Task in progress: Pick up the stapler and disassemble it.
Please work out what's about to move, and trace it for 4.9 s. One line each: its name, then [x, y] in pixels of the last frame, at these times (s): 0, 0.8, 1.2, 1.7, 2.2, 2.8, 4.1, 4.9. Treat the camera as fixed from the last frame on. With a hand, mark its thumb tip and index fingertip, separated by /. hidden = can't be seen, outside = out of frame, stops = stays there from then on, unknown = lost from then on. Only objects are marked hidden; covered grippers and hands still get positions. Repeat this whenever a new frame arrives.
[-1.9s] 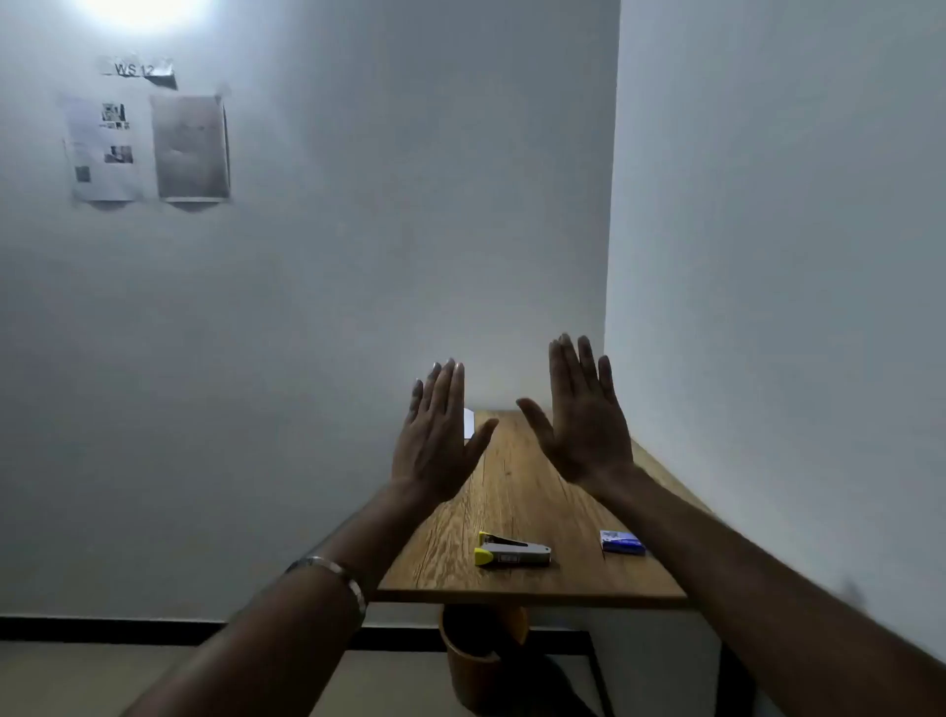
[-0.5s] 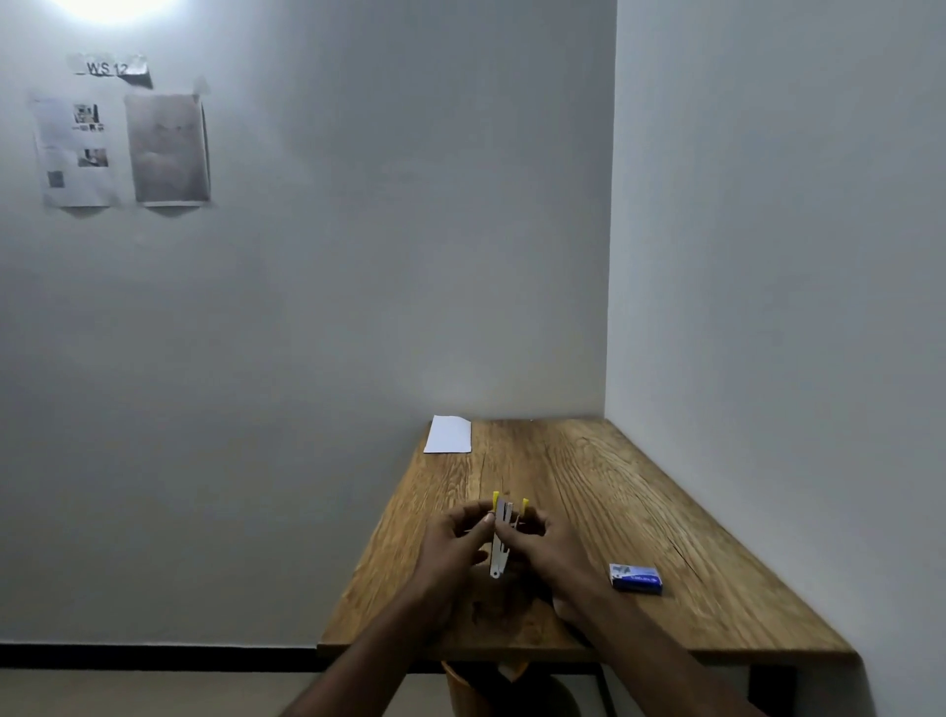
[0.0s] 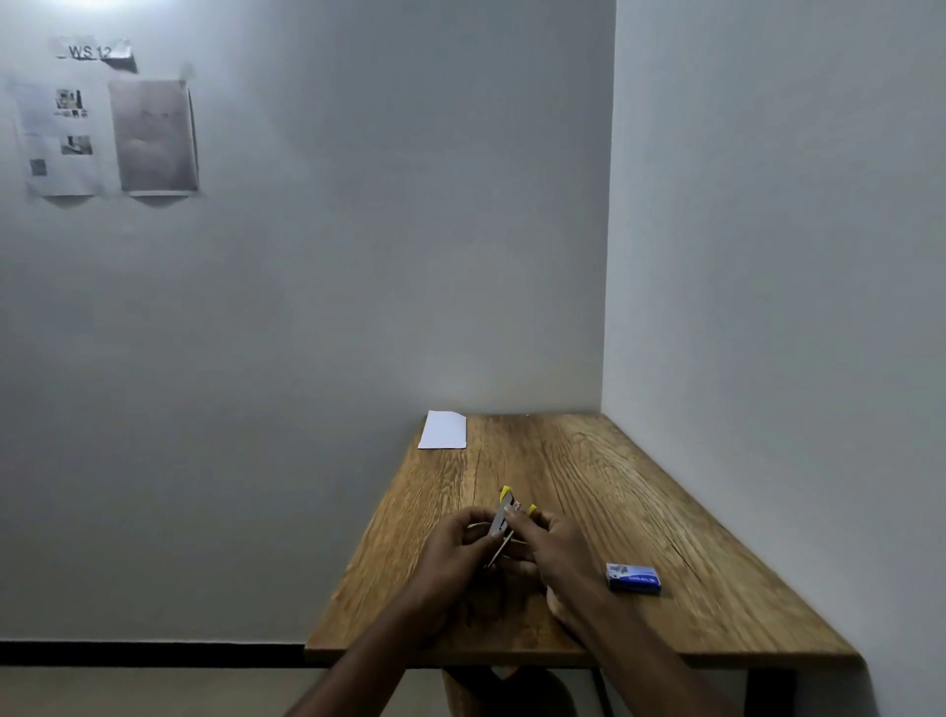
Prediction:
yellow and grey stapler: [504, 528] [488, 541] [487, 536] [492, 548] [491, 550] [492, 550] [473, 544] [505, 547]
left hand: [500, 530]/[508, 520] [482, 511]/[481, 501] [500, 547]/[476, 525] [479, 541]/[462, 517] [475, 557]/[471, 542] [493, 552]/[492, 535] [486, 548]/[485, 531] [505, 551]/[499, 535]
right hand: [506, 511]/[500, 517] [508, 507]/[501, 513] [525, 513]/[526, 499] [531, 535]/[533, 522] [528, 536]/[528, 530] [526, 539]/[523, 537] [485, 528]/[476, 507] [544, 534]/[532, 529]

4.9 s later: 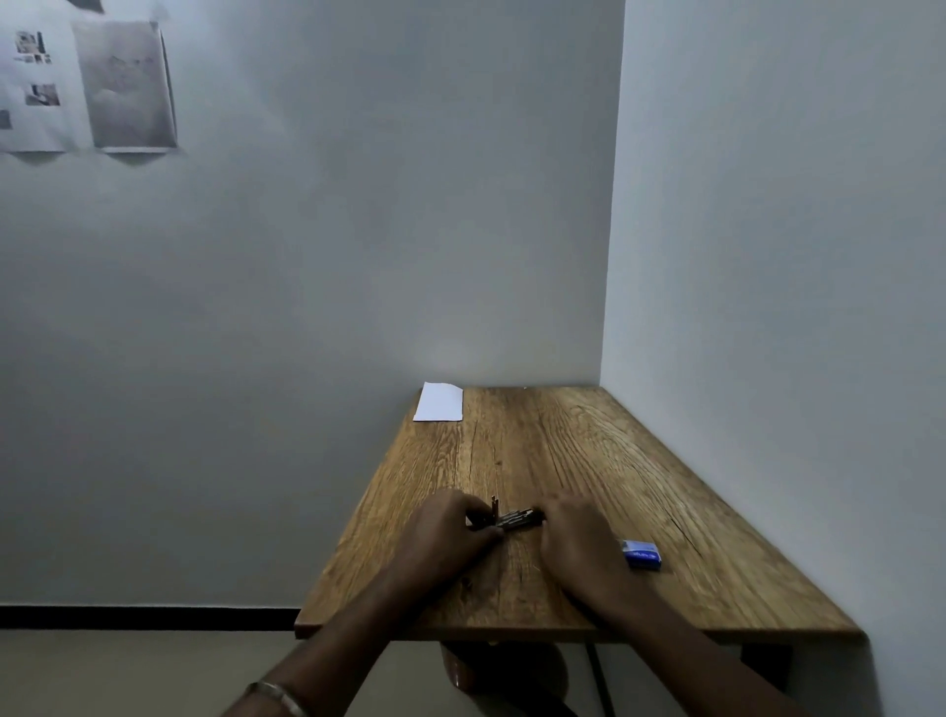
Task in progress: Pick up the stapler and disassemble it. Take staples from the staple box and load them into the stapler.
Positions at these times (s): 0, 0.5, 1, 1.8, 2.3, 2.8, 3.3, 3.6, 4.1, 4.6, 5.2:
yellow and grey stapler: [503, 522] [500, 520] [500, 522] [499, 522] [496, 511] [521, 497] [510, 481] [500, 502] [498, 512] [497, 512] [508, 511]
short strip of metal staples: hidden hidden hidden hidden hidden hidden [568, 518] hidden hidden hidden [630, 505]
left hand: [502, 525]/[497, 510] [500, 523]/[496, 508] [501, 524]/[496, 507] [502, 523]/[496, 506] [496, 514]/[494, 499] [506, 510]/[520, 497] [508, 490]/[504, 479] [501, 507]/[497, 491] [498, 510]/[492, 499] [495, 515]/[489, 499] [513, 506]/[515, 502]
right hand: [542, 508]/[531, 503] [533, 512]/[514, 506] [552, 503]/[530, 492] [539, 509]/[519, 503] [553, 495]/[545, 486] [553, 491]/[521, 474] [560, 498]/[552, 490] [604, 487]/[588, 480] [627, 498]/[611, 504] [620, 503]/[606, 502] [618, 545]/[619, 535]

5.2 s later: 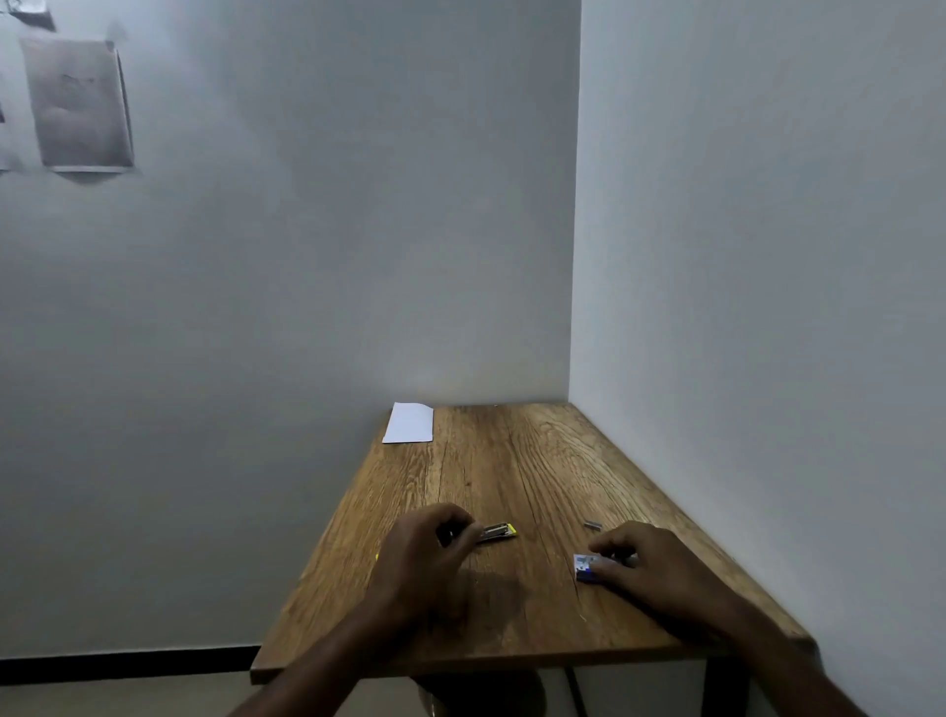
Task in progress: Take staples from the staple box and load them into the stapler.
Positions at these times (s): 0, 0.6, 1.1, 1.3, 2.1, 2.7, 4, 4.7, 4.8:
yellow and grey stapler: [473, 537] [442, 545] stops
blue staple box: [591, 568] [546, 570] stops
short strip of metal staples: hidden hidden hidden hidden hidden hidden [570, 535] [486, 508] [473, 510]
left hand: [478, 530]/[480, 527] [513, 554]/[520, 545] [526, 575]/[524, 540] [531, 575]/[528, 546] [533, 577]/[529, 556] [532, 577]/[526, 555] [530, 577]/[524, 552] [433, 526]/[429, 517] [440, 531]/[437, 513]
right hand: [582, 566]/[583, 555] [541, 579]/[533, 543] [548, 585]/[538, 535] [564, 579]/[552, 538] [576, 565]/[571, 560] [574, 554]/[575, 550] [568, 542]/[563, 530] [492, 514]/[481, 497] [480, 520]/[470, 501]

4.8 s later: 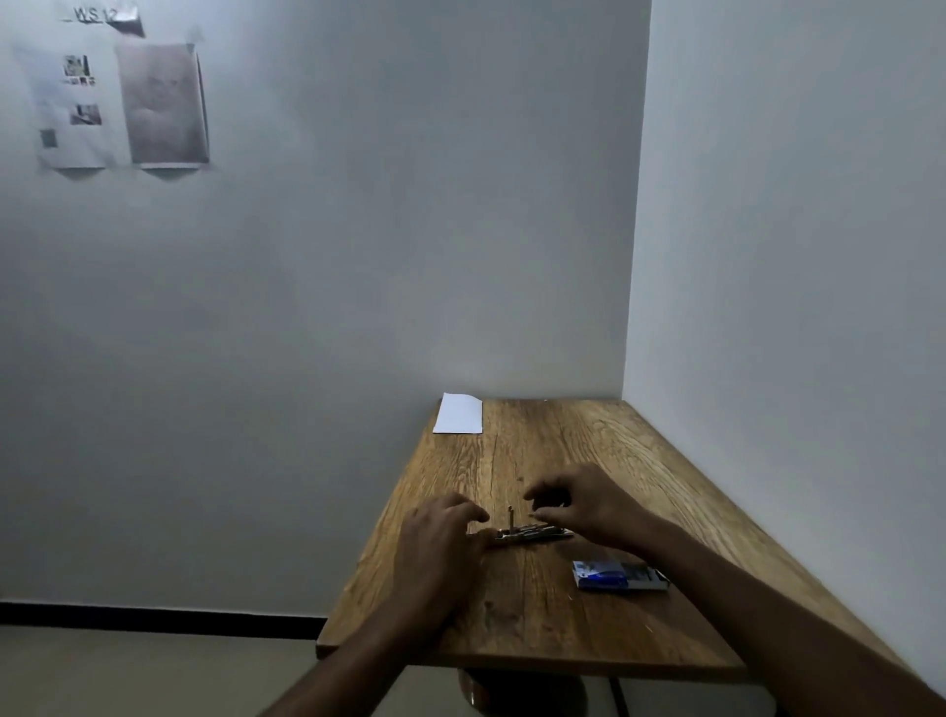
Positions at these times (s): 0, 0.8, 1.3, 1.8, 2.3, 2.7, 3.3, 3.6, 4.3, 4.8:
short strip of metal staples: [529, 506] [528, 525] [529, 526] hidden hidden hidden hidden hidden hidden hidden
left hand: [497, 525]/[493, 507] [496, 535]/[494, 521] [497, 536]/[495, 520] [492, 532]/[494, 519] [493, 532]/[496, 518] [491, 531]/[495, 519] [492, 532]/[494, 520] [490, 531]/[493, 518] [483, 542]/[475, 526] [475, 503]/[472, 473]
right hand: [536, 516]/[526, 496] [534, 526]/[522, 505] [535, 526]/[524, 512] [553, 529]/[526, 527] [570, 524]/[541, 523] [517, 505]/[505, 482] [540, 519]/[532, 514] [540, 525]/[534, 524] [560, 539]/[548, 523] [556, 531]/[546, 520]

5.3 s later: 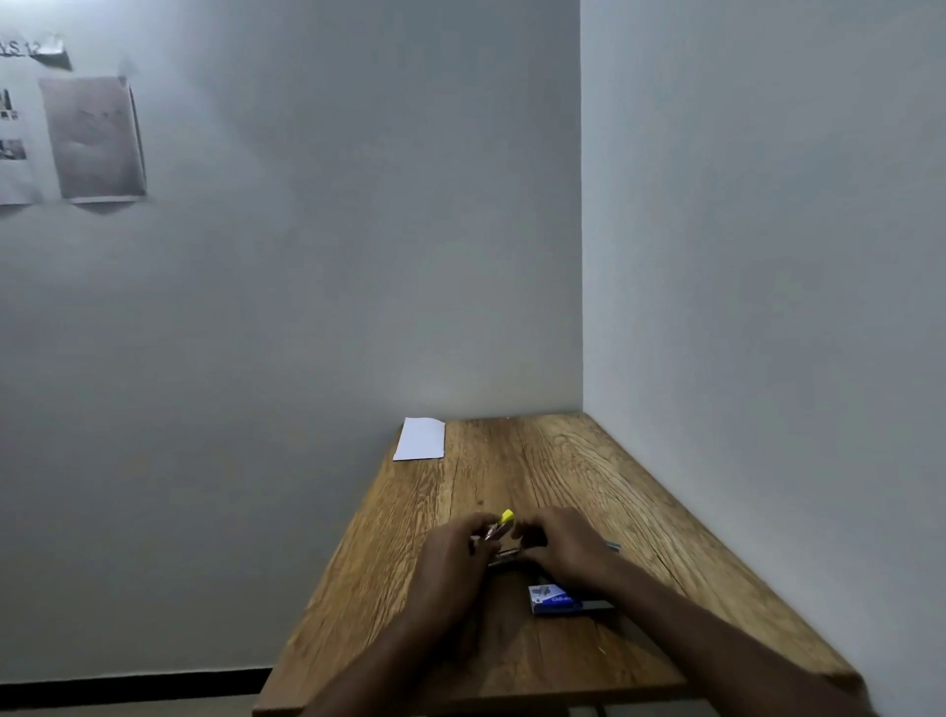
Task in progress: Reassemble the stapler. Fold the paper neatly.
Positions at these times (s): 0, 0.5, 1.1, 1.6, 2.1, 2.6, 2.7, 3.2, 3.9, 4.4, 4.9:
yellow and grey stapler: [498, 544] [481, 534] [460, 516] [487, 501] [494, 497] [529, 526] [529, 536] [537, 546] [531, 533] stops
left hand: [501, 542]/[508, 511] [492, 541]/[491, 524] [482, 524]/[478, 512] [432, 496]/[463, 531] [433, 497]/[463, 531] [446, 501]/[470, 533] [449, 502]/[472, 534] [449, 503]/[471, 535] [466, 513]/[465, 514] [442, 497]/[433, 467] [421, 467]/[406, 445]
right hand: [520, 548]/[510, 527] [511, 518]/[511, 503] [481, 465]/[455, 503] [508, 448]/[484, 485] [526, 439]/[497, 482] [529, 547]/[526, 515] [528, 555]/[527, 529] [530, 559]/[527, 529] [499, 526]/[501, 492] [449, 487]/[448, 456] [431, 470]/[433, 443]

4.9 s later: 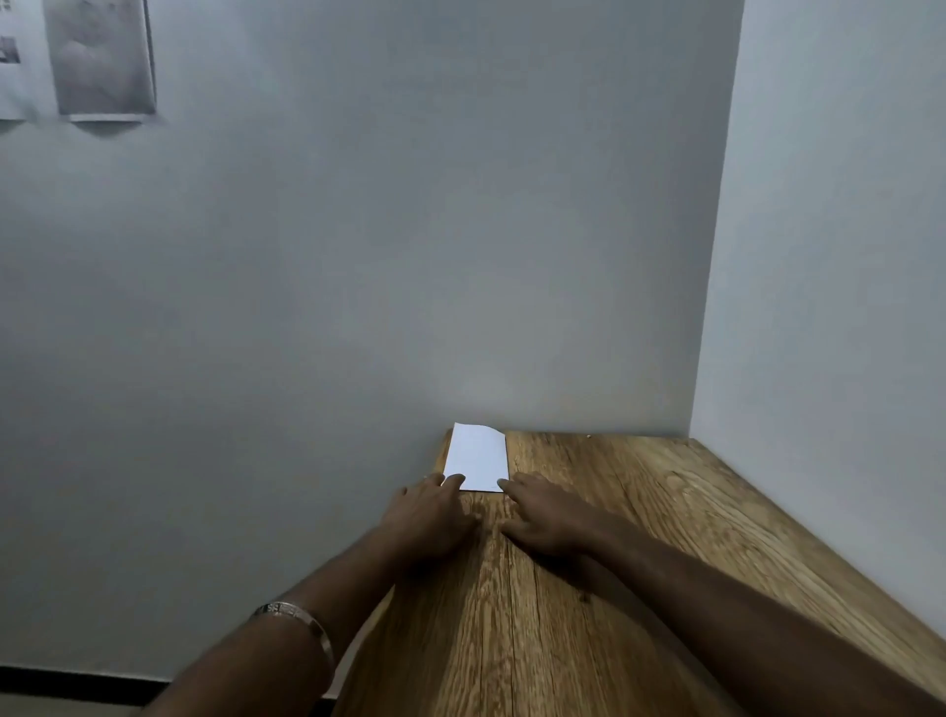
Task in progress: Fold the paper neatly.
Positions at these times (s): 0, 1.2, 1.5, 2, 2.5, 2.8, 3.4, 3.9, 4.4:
white sheet of paper: [476, 458] [480, 560] [500, 668] [509, 702] [504, 679] [501, 675] [509, 682] stops
left hand: [482, 512]/[460, 472] [465, 610]/[455, 612] outside/[478, 711] outside outside/[473, 703] [458, 706]/[461, 681] outside outside/[453, 705] outside/[477, 713]
right hand: [498, 519]/[500, 474] [528, 643]/[529, 644] outside outside outside/[563, 709] outside/[562, 699] outside outside outside

